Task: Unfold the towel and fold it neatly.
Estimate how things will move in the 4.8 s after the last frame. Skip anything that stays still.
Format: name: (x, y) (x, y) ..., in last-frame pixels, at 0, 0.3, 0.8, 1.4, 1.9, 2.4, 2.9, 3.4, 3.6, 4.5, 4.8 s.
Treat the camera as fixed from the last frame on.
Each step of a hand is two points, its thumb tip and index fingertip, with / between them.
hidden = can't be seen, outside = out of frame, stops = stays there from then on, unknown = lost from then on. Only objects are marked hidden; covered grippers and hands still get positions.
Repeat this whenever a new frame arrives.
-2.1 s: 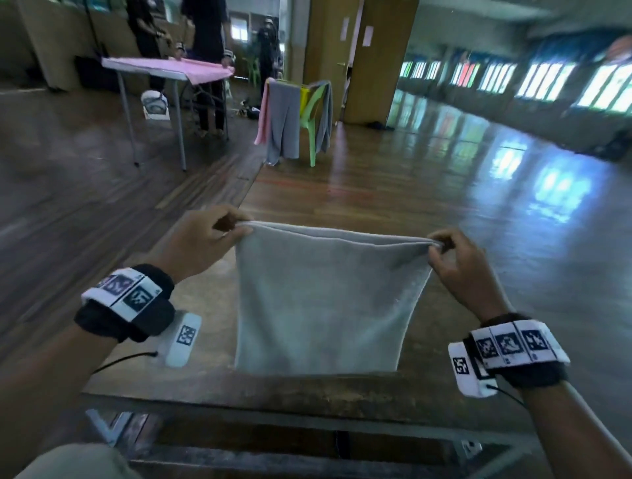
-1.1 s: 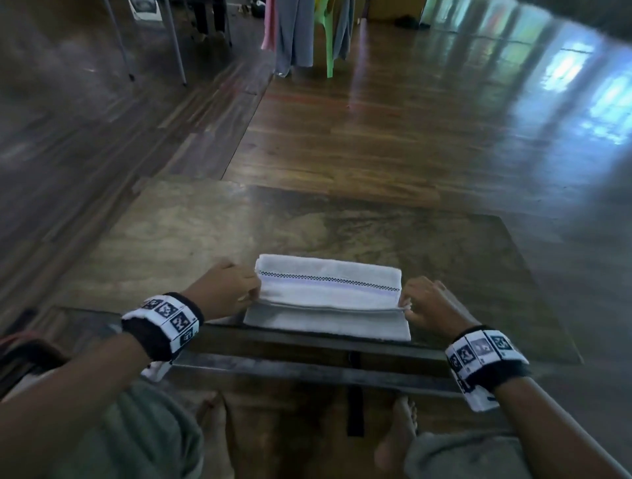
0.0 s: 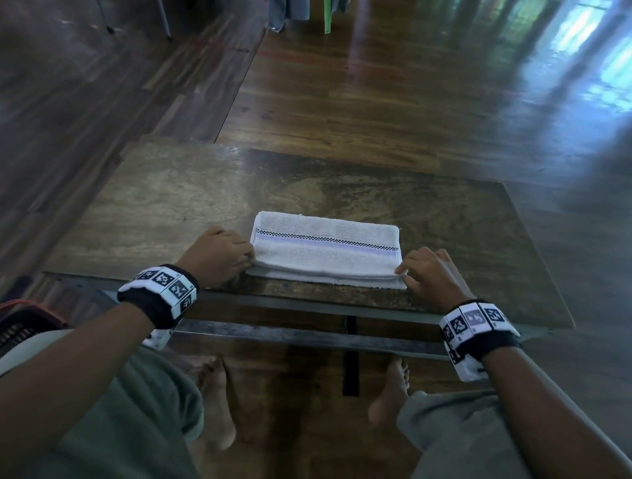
white towel with checkered stripe: (327, 250) (328, 250) (327, 248) (326, 267) (325, 267) (299, 241) (298, 244) (341, 256) (332, 252) (315, 256) (317, 261)
left hand: (245, 266)/(246, 262) (246, 275)/(249, 268) (251, 265)/(250, 257) (249, 224)/(250, 224) (290, 264)/(289, 249) (300, 263)/(304, 258) (336, 314)/(339, 294) (359, 288)/(351, 281) (333, 271)/(324, 269) (275, 240)/(269, 249) (272, 240)/(271, 241)
right hand: (406, 283)/(400, 277) (402, 290)/(395, 276) (403, 278)/(398, 268) (407, 238)/(400, 238) (382, 261)/(377, 262) (374, 249)/(373, 242) (376, 253)/(381, 260) (403, 239)/(397, 231) (391, 235)/(376, 222) (319, 213)/(321, 216) (323, 218)/(318, 220)

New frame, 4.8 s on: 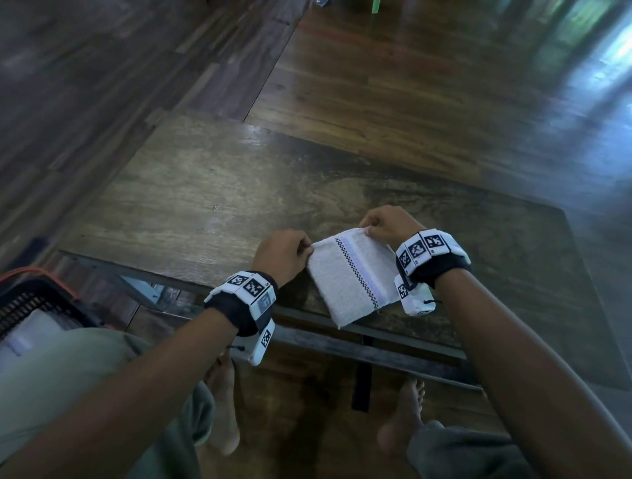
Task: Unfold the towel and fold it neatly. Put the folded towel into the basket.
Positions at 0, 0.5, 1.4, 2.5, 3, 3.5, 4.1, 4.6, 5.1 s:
white towel with checkered stripe: (355, 276) (358, 295) (358, 292) (356, 292) (358, 294) (356, 305) (343, 295) outside outside
left hand: (310, 246)/(308, 247) (343, 249)/(342, 245) (337, 246)/(336, 247) (321, 261)/(310, 250) (325, 278)/(313, 291) (325, 281)/(312, 272) (277, 254)/(271, 229) outside outside
right hand: (367, 228)/(361, 229) (394, 264)/(393, 258) (393, 259)/(390, 258) (393, 274)/(395, 266) (385, 288)/(398, 309) (391, 301)/(389, 307) (426, 289)/(422, 315) (26, 260)/(23, 273) outside

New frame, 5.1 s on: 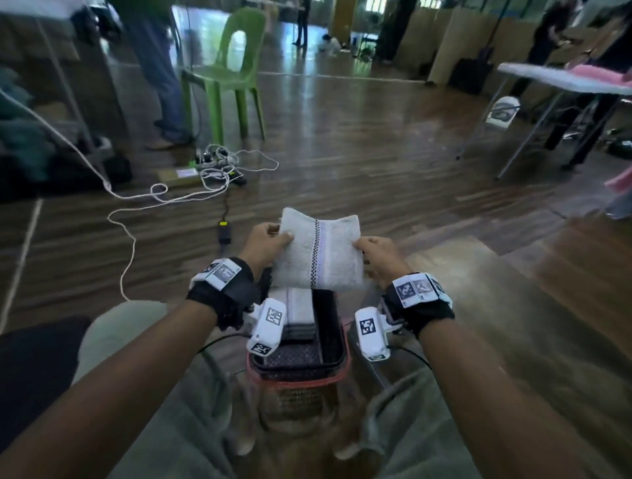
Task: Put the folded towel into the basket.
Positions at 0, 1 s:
white towel with checkered stripe: (319, 252) (293, 295)
left hand: (293, 232)/(286, 229) (274, 289)/(271, 287)
right hand: (355, 243)/(351, 247) (309, 289)/(307, 293)

